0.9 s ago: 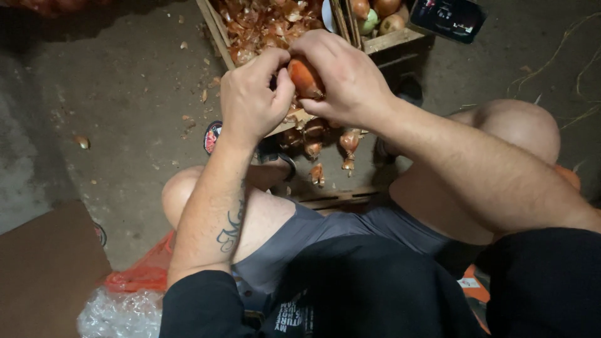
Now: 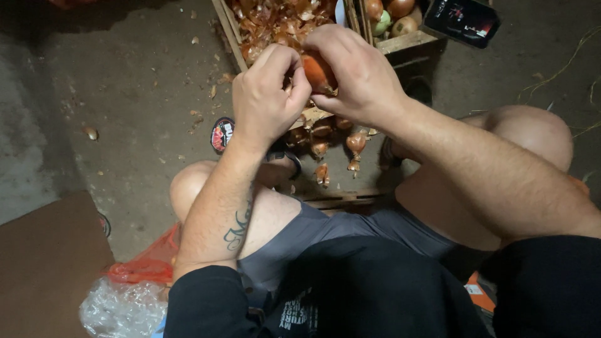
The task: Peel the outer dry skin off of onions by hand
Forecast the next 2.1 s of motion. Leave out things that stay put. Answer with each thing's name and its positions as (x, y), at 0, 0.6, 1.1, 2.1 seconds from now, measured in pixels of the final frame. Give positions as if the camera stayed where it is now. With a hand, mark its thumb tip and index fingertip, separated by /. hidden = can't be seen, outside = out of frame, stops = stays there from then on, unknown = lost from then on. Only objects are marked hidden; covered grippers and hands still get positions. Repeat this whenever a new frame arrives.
left hand: (295, 69)/(295, 69) (276, 59)/(274, 63) (290, 55)/(300, 36) (297, 71)/(302, 43)

